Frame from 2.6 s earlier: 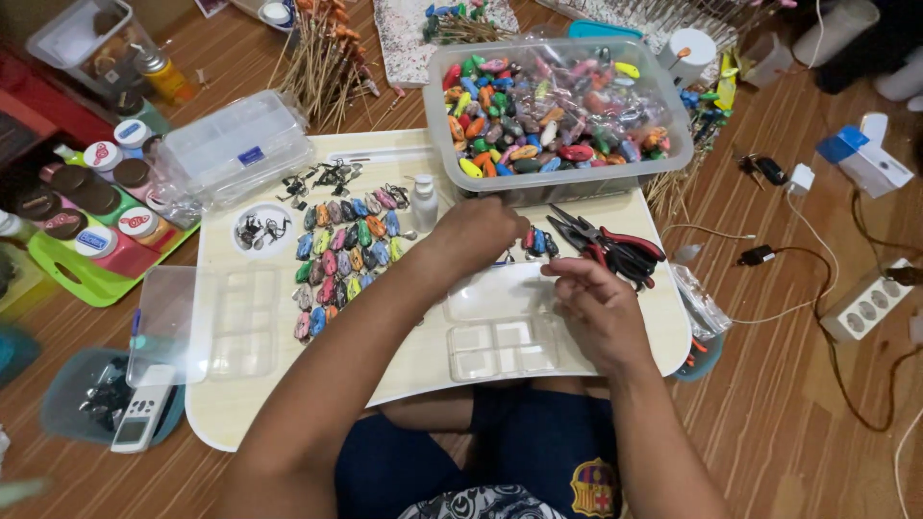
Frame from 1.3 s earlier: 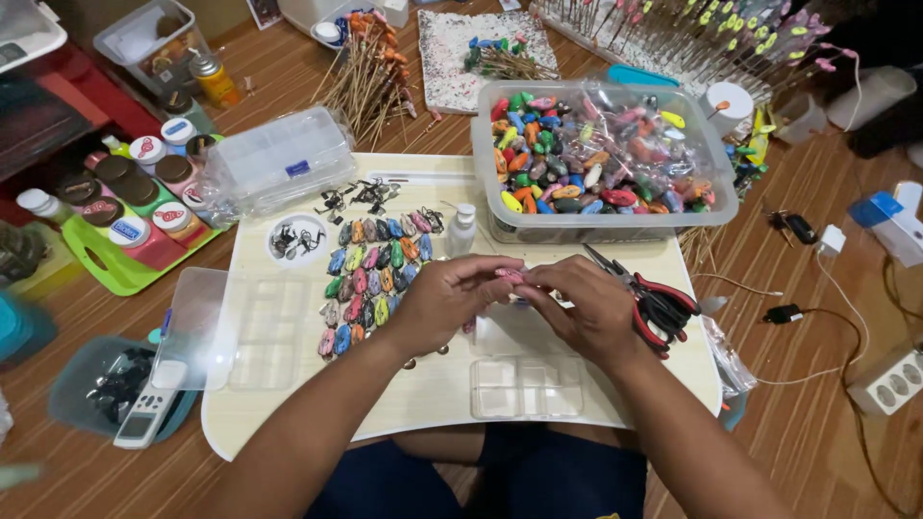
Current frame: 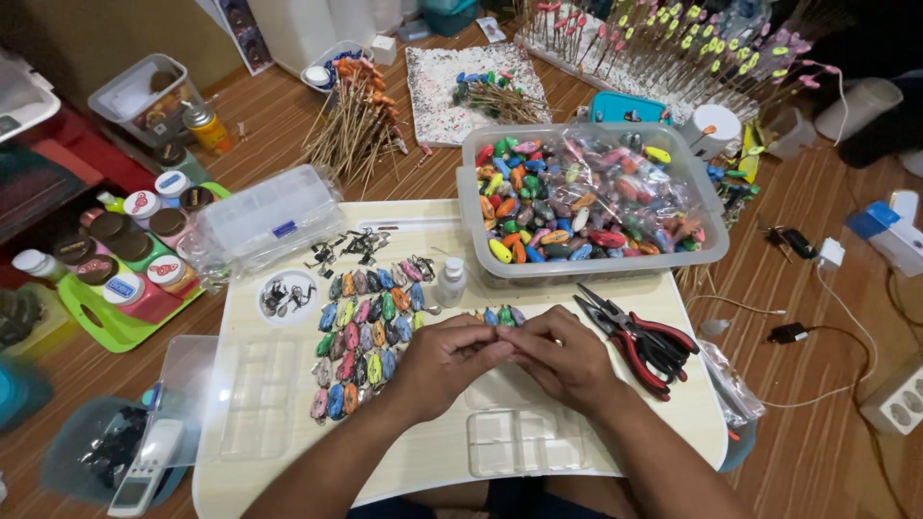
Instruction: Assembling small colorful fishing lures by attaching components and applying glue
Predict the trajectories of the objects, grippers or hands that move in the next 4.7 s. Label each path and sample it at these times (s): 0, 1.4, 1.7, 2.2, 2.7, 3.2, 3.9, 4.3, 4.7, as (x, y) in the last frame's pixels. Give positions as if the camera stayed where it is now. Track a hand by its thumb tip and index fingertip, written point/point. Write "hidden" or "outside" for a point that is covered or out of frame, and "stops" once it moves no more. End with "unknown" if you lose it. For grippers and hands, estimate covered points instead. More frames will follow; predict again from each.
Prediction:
left hand: (504, 352)/(507, 336) (499, 366)/(503, 354) (499, 366)/(501, 355) (499, 364)/(507, 349) (508, 367)/(499, 329) (494, 355)/(507, 338) (485, 343)/(498, 342) (503, 377)/(506, 333) (493, 367)/(499, 338)
right hand: (507, 349)/(501, 331) (502, 367)/(509, 347) (502, 368)/(506, 350) (510, 372)/(515, 345) (504, 368)/(510, 340) (507, 358)/(521, 341) (497, 362)/(492, 367) (522, 351)/(526, 335) (523, 359)/(523, 335)

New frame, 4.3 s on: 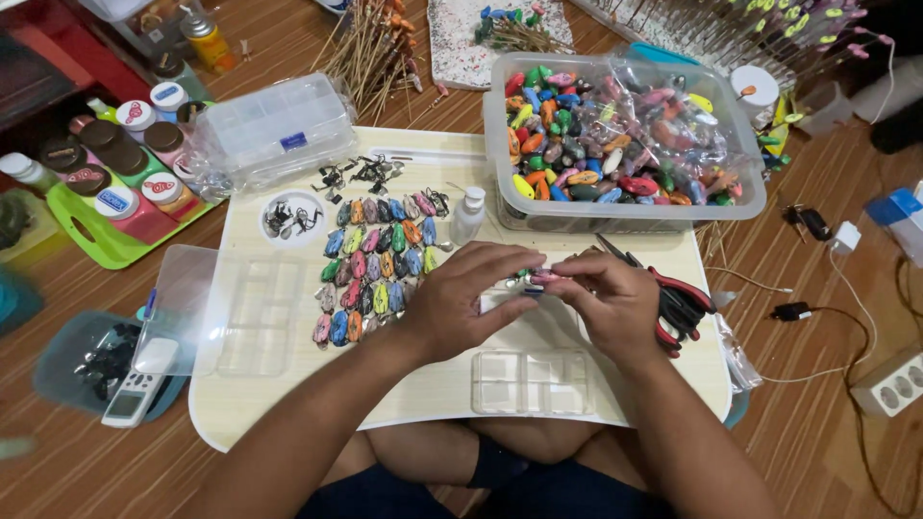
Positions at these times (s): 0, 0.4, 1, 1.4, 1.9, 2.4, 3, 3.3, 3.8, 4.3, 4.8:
pink frog lure: (547, 277) (540, 278) (511, 347) (505, 368) (503, 369) (508, 364) stops
white frog lure: hidden hidden hidden hidden hidden (503, 286) (528, 283) (539, 273) (530, 278) (538, 282) (540, 276)
left hand: (533, 302)/(541, 256) (523, 291)/(533, 261) (486, 272)/(491, 254) (463, 279)/(466, 271) (461, 274)/(465, 276) (493, 299)/(487, 271) (515, 291)/(508, 247) (514, 283)/(525, 264) (511, 279)/(524, 276) (532, 304)/(526, 256) (521, 288)/(523, 267)
right hand: (550, 282)/(556, 266) (551, 289)/(554, 265) (522, 354)/(521, 345) (512, 373)/(511, 367) (515, 370)/(512, 365) (528, 301)/(525, 260) (530, 289)/(536, 270) (537, 282)/(543, 267) (527, 290)/(524, 284) (546, 286)/(554, 271) (554, 278)/(552, 258)

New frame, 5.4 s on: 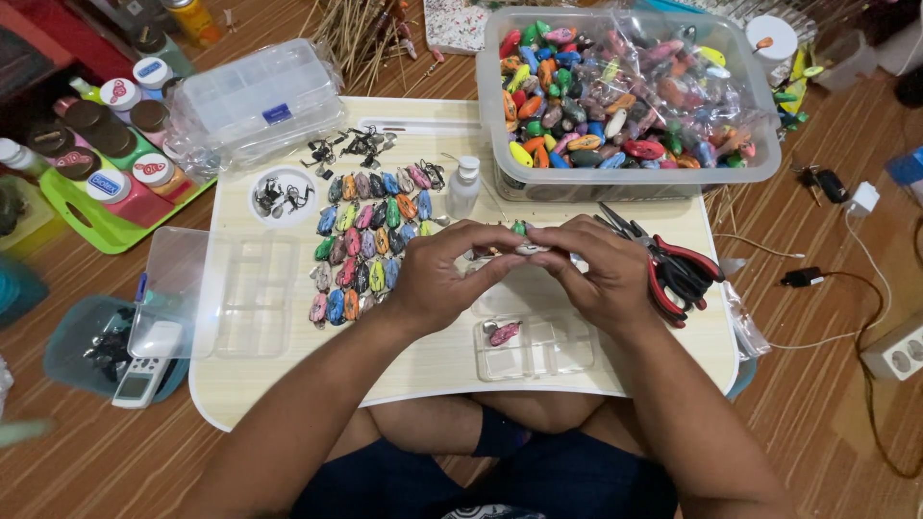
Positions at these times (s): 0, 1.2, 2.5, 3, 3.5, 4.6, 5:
white frog lure: (531, 249) hidden (515, 306) (510, 334) stops
small white plastic bottle: (463, 187) (463, 187) (463, 187) (463, 187) (463, 187) (494, 219) (485, 218)
left hand: (515, 260)/(515, 241) (512, 334)/(501, 308) (490, 336)/(471, 318) (488, 322)/(467, 315) (486, 271)/(460, 270) (507, 233)/(497, 189) (498, 234)/(493, 190)
right hand: (535, 252)/(531, 235) (538, 308)/(538, 302) (514, 319)/(517, 304) (520, 332)/(512, 333) (507, 325)/(515, 315) (532, 253)/(538, 199) (535, 252)/(522, 205)

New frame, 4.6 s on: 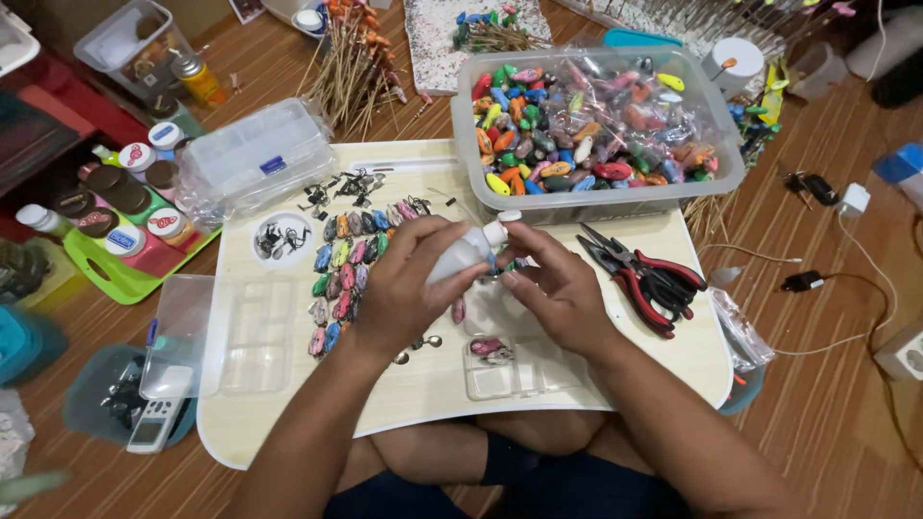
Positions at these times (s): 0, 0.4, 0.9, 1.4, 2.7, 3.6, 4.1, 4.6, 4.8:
small white plastic bottle: (464, 252) (455, 252) (457, 255) (452, 250) (444, 231) stops
left hand: (482, 263)/(466, 224) (474, 265)/(465, 224) (469, 265)/(466, 233) (467, 264)/(460, 223) (450, 245)/(420, 237) (492, 288)/(478, 259) (476, 273)/(479, 262) (439, 276)/(427, 275) (435, 270)/(417, 277)
right hand: (509, 280)/(510, 229) (513, 279)/(498, 235) (517, 277)/(494, 238) (524, 274)/(499, 242) (513, 271)/(518, 252) (511, 266)/(526, 239) (504, 272)/(522, 242) (512, 267)/(535, 238) (511, 272)/(534, 240)

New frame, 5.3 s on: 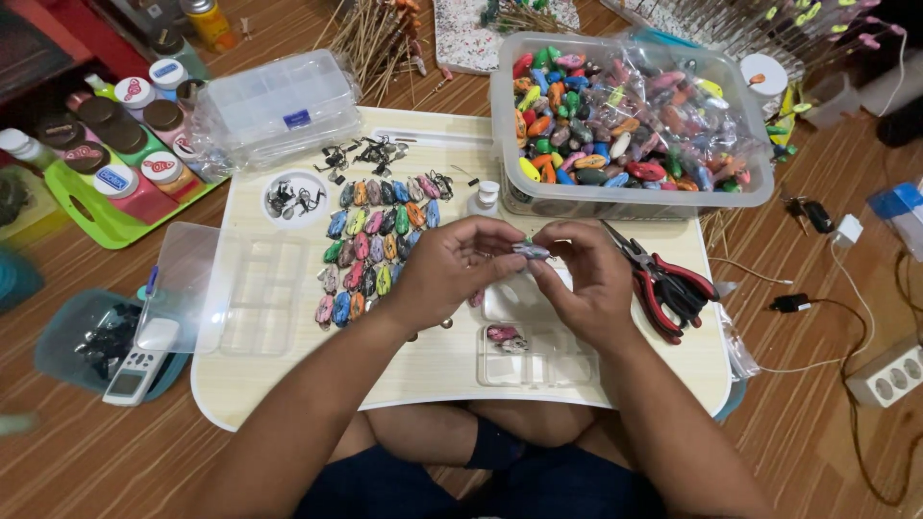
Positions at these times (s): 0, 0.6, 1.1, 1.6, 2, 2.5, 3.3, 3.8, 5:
purple frog lure: (531, 251) (517, 250) (528, 255) (534, 263) (525, 259) (564, 279) (551, 336) stops
green frog lure: (526, 249) (526, 249) (526, 249) (526, 249) (526, 249) (526, 249) (526, 249) (526, 249) (544, 226)
left hand: (521, 268)/(520, 240) (516, 265)/(521, 240) (518, 266)/(521, 242) (517, 269)/(520, 248) (514, 262)/(522, 254) (515, 261)/(518, 252) (492, 259)/(490, 261) (493, 251)/(485, 253) (520, 257)/(512, 211)
right hand: (530, 263)/(548, 230) (523, 257)/(521, 249) (529, 259)/(543, 255) (528, 265)/(535, 250) (529, 262)/(527, 251) (563, 285)/(558, 268) (564, 344)/(563, 336) (560, 343)/(564, 334) (540, 240)/(544, 213)

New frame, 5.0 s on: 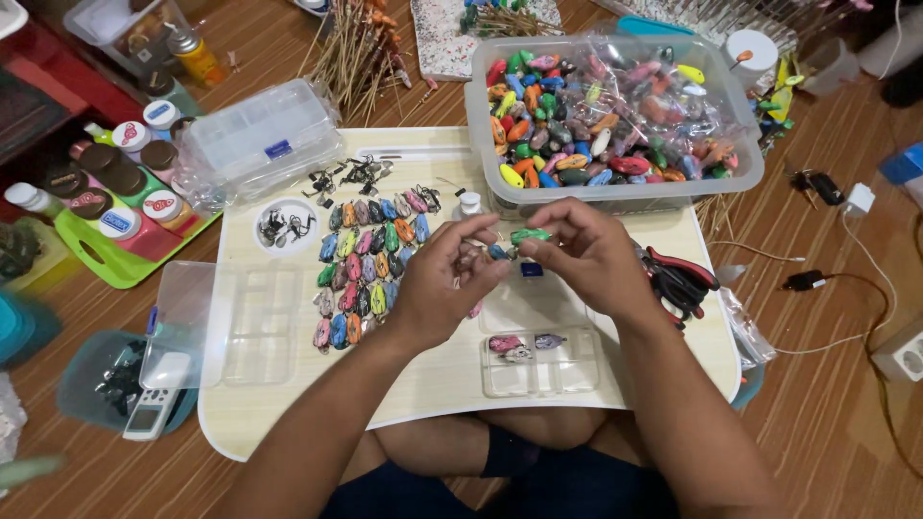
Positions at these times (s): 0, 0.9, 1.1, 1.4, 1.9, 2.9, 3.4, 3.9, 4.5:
green frog lure: (529, 235) (515, 252) (511, 255) (505, 260) (566, 341) (554, 358) stops
gray-brown frog lure: hidden hidden hidden hidden (487, 272) (502, 280) (521, 272) (509, 270) (513, 284)
left hand: (506, 269)/(495, 223) (491, 259)/(501, 247) (482, 258)/(499, 254) (479, 252)/(497, 255) (478, 288)/(514, 252) (506, 289)/(504, 238) (502, 274)/(495, 229) (507, 280)/(496, 236) (495, 276)/(509, 276)
right hand: (527, 249)/(528, 221) (511, 261)/(531, 241) (503, 264)/(496, 252) (512, 261)/(505, 251) (572, 352)/(570, 338) (557, 308)/(546, 283) (520, 280)/(519, 261) (514, 285)/(511, 268) (517, 289)/(514, 278)

